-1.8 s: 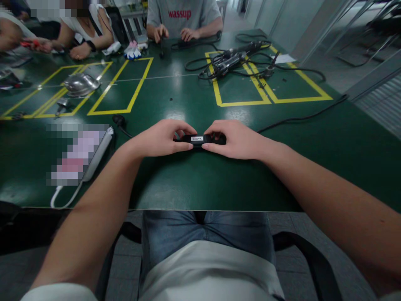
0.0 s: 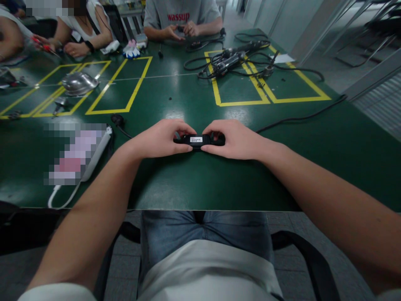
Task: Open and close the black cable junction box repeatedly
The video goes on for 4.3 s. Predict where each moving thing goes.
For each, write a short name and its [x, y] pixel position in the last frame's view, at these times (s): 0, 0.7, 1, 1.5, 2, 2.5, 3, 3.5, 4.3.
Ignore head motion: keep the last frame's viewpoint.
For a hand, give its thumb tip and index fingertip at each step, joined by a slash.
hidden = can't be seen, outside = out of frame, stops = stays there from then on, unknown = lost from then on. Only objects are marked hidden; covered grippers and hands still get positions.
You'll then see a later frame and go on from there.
black junction box lid with white label: [198, 140] [196, 128] [196, 128] [196, 128] [196, 128] [196, 128] [196, 128] [196, 129] [199, 140]
left hand: [192, 149]/[195, 139] [186, 133]/[191, 125] [186, 147]/[181, 145] [187, 145]/[182, 144] [180, 147]/[180, 143] [181, 146]/[180, 145] [181, 142]/[181, 143] [189, 133]/[193, 130] [192, 148]/[198, 137]
right hand: [200, 149]/[201, 142] [207, 133]/[206, 132] [211, 146]/[212, 143] [209, 144]/[213, 143] [215, 145]/[214, 143] [215, 146]/[215, 146] [214, 146]/[214, 145] [216, 150]/[215, 145] [206, 151]/[205, 140]

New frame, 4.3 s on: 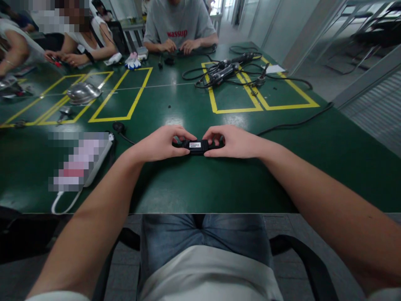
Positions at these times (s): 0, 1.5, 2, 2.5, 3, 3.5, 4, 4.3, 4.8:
black junction box lid with white label: [197, 145] [190, 134] [191, 133] [191, 133] [191, 133] [192, 133] [197, 146] stops
left hand: [190, 153]/[196, 143] [183, 141]/[185, 135] [184, 153]/[182, 152] [182, 149]/[182, 149] [180, 150]/[179, 151] [187, 138]/[192, 133] [191, 153]/[198, 144] [192, 154]/[196, 146] [193, 156]/[196, 146]
right hand: [204, 157]/[203, 146] [206, 157]/[210, 148] [210, 153]/[211, 152] [212, 149]/[212, 148] [215, 151]/[212, 152] [214, 151]/[212, 150] [213, 157]/[206, 144] [204, 156]/[204, 150] [204, 157]/[204, 150]

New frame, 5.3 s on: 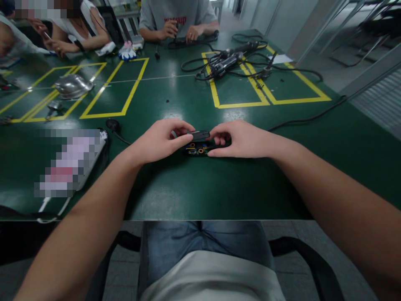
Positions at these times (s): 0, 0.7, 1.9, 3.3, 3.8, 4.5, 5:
black junction box lid with white label: [198, 135] [190, 131] [190, 131] [202, 149] [202, 146] [191, 131] [191, 131]
left hand: [193, 138]/[195, 136] [183, 153]/[179, 152] [182, 152]/[180, 155] [196, 159]/[201, 147] [199, 155]/[202, 144] [188, 148]/[184, 148] [187, 154]/[184, 153]
right hand: [206, 156]/[207, 148] [210, 153]/[213, 150] [216, 152]/[217, 152] [219, 157]/[214, 146] [210, 164]/[210, 144] [210, 154]/[214, 150] [211, 153]/[213, 150]

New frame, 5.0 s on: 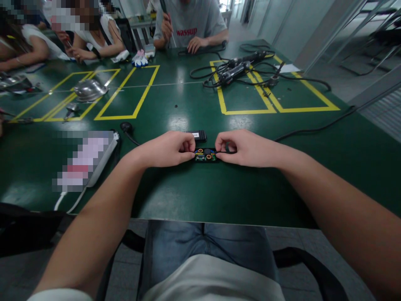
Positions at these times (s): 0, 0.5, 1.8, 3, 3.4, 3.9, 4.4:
black junction box lid with white label: [197, 135] [197, 135] [206, 152] stops
left hand: [193, 157]/[190, 157] [187, 156]/[188, 156] [201, 162]/[207, 151] [200, 163]/[204, 154] stops
right hand: [217, 157]/[219, 155] [221, 157]/[221, 157] [214, 167]/[213, 151] [207, 164]/[207, 154] stops

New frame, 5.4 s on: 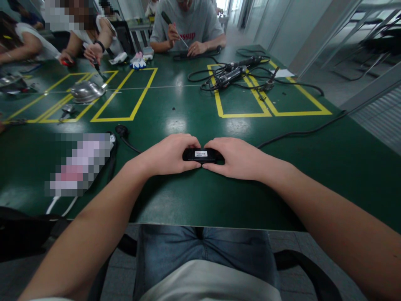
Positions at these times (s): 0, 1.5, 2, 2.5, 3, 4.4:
black junction box lid with white label: [202, 154] [193, 137] [193, 137] [193, 137] [195, 138] [202, 155]
left hand: [197, 164]/[199, 154] [190, 160]/[186, 159] [186, 158]/[185, 156] [186, 160]/[184, 161] [188, 147]/[189, 148] [198, 164]/[204, 152]
right hand: [202, 166]/[203, 156] [212, 160]/[217, 158] [218, 156]/[220, 158] [221, 162]/[220, 162] [219, 161]/[220, 161] [209, 165]/[210, 155]

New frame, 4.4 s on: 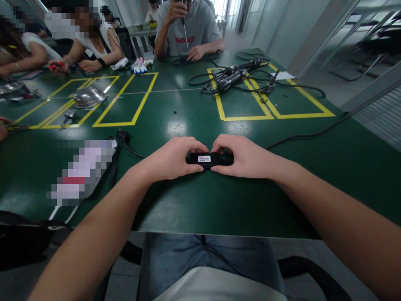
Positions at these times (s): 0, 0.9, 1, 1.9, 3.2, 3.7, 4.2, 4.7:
black junction box lid with white label: [206, 159] [206, 158] [206, 158] [197, 143] stops
left hand: [201, 168]/[207, 156] [200, 168]/[205, 155] [200, 168]/[206, 155] [190, 149]/[190, 143] [188, 162]/[186, 162] [187, 166]/[185, 167] [188, 165]/[186, 166] [191, 146]/[194, 142]
right hand: [213, 170]/[214, 159] [213, 168]/[212, 159] [214, 167]/[212, 159] [214, 163]/[218, 160] [226, 163]/[223, 160] [225, 167]/[223, 165] [223, 166]/[224, 165] [217, 164]/[218, 165]

